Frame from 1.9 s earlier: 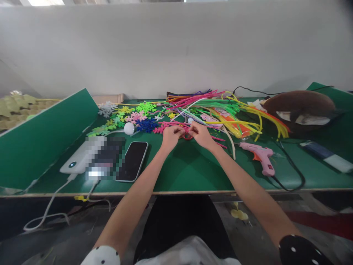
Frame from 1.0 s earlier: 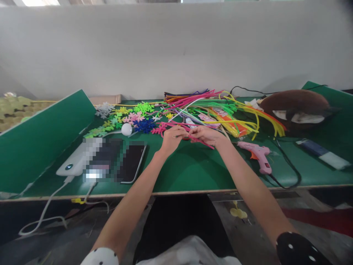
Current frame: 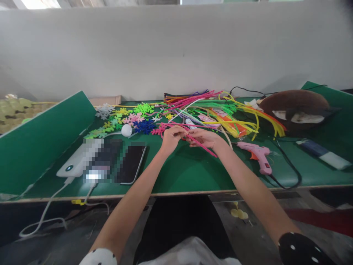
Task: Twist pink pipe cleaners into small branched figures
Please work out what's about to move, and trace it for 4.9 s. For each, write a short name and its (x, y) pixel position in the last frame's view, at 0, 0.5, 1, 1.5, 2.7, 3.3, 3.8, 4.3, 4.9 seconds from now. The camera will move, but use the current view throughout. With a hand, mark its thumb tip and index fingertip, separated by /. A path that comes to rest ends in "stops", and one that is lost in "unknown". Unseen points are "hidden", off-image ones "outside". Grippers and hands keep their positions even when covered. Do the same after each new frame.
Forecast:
pink pipe cleaner figure: (192, 138) (192, 138) (191, 138) (190, 138) (191, 137) (192, 137) (186, 135) (185, 131) (192, 135)
left hand: (186, 133)/(188, 134) (185, 133)/(187, 136) (185, 131)/(186, 134) (183, 134)/(186, 138) (186, 135)/(189, 135) (187, 137)/(188, 139) (183, 137)/(183, 140) (182, 133)/(179, 137) (190, 140)/(189, 143)
right hand: (189, 137)/(187, 136) (187, 137)/(189, 138) (188, 135)/(190, 137) (186, 139)/(187, 139) (190, 138)/(192, 135) (190, 139)/(190, 138) (190, 137)/(185, 137) (184, 134)/(179, 137) (195, 141)/(194, 142)

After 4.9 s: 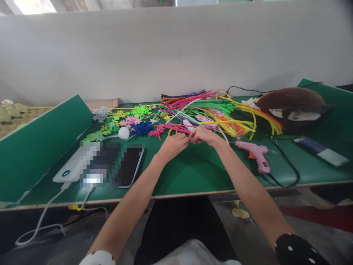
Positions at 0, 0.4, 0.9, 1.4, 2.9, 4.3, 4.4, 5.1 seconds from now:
pink pipe cleaner figure: (190, 136) (187, 135) (184, 134) (186, 137) (179, 140) (180, 144) (180, 144) (181, 142)
left hand: (187, 141)/(187, 144) (185, 139)/(182, 144) (182, 137)/(182, 139) (185, 140)/(184, 146) (180, 134)/(182, 134) (183, 139)/(181, 142) (183, 139)/(181, 143) (183, 135)/(180, 140)
right hand: (192, 142)/(191, 143) (189, 141)/(187, 141) (187, 135)/(185, 136) (190, 141)/(188, 141) (186, 132)/(184, 134) (186, 134)/(183, 140) (186, 134)/(183, 140) (183, 132)/(182, 134)

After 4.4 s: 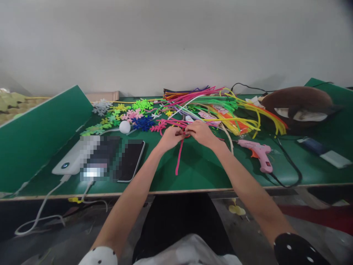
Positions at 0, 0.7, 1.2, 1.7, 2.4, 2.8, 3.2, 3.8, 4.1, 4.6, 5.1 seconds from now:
left hand: (186, 135)/(184, 139) (185, 131)/(183, 136) (182, 126)/(181, 130) (180, 124)/(180, 125) (180, 123)/(180, 126) (184, 127)/(179, 135) (186, 132)/(184, 136) (187, 130)/(182, 136) (184, 129)/(183, 132) (182, 125)/(180, 132) (186, 133)/(181, 138)
right hand: (188, 131)/(186, 136) (186, 128)/(185, 130) (185, 127)/(180, 124) (183, 128)/(178, 124) (183, 131)/(174, 124) (185, 126)/(182, 126) (185, 127)/(186, 131) (187, 130)/(186, 131) (186, 129)/(185, 131) (183, 124)/(184, 129) (186, 133)/(186, 135)

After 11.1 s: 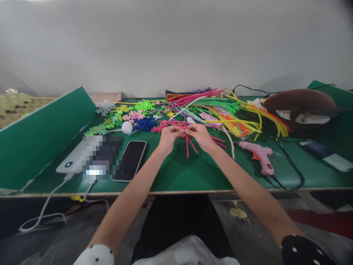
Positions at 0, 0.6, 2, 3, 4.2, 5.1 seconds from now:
left hand: (188, 130)/(182, 131) (187, 131)/(183, 131) (189, 135)/(190, 134) (185, 133)/(187, 135) (189, 136)/(189, 137) (185, 135)/(184, 138)
right hand: (182, 130)/(187, 132) (182, 130)/(185, 132) (189, 134)/(190, 133) (187, 134)/(188, 135) (190, 137)/(190, 134) (188, 132)/(188, 133)

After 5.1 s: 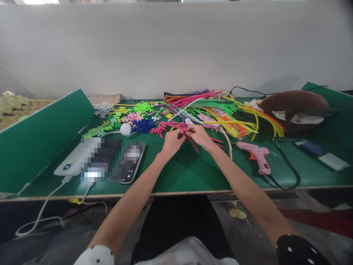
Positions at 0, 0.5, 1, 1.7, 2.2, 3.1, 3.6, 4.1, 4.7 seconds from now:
left hand: (183, 137)/(183, 139) (183, 136)/(184, 140) (185, 135)/(184, 137) (186, 138)/(186, 144) (186, 134)/(185, 140) (184, 131)/(183, 135) stops

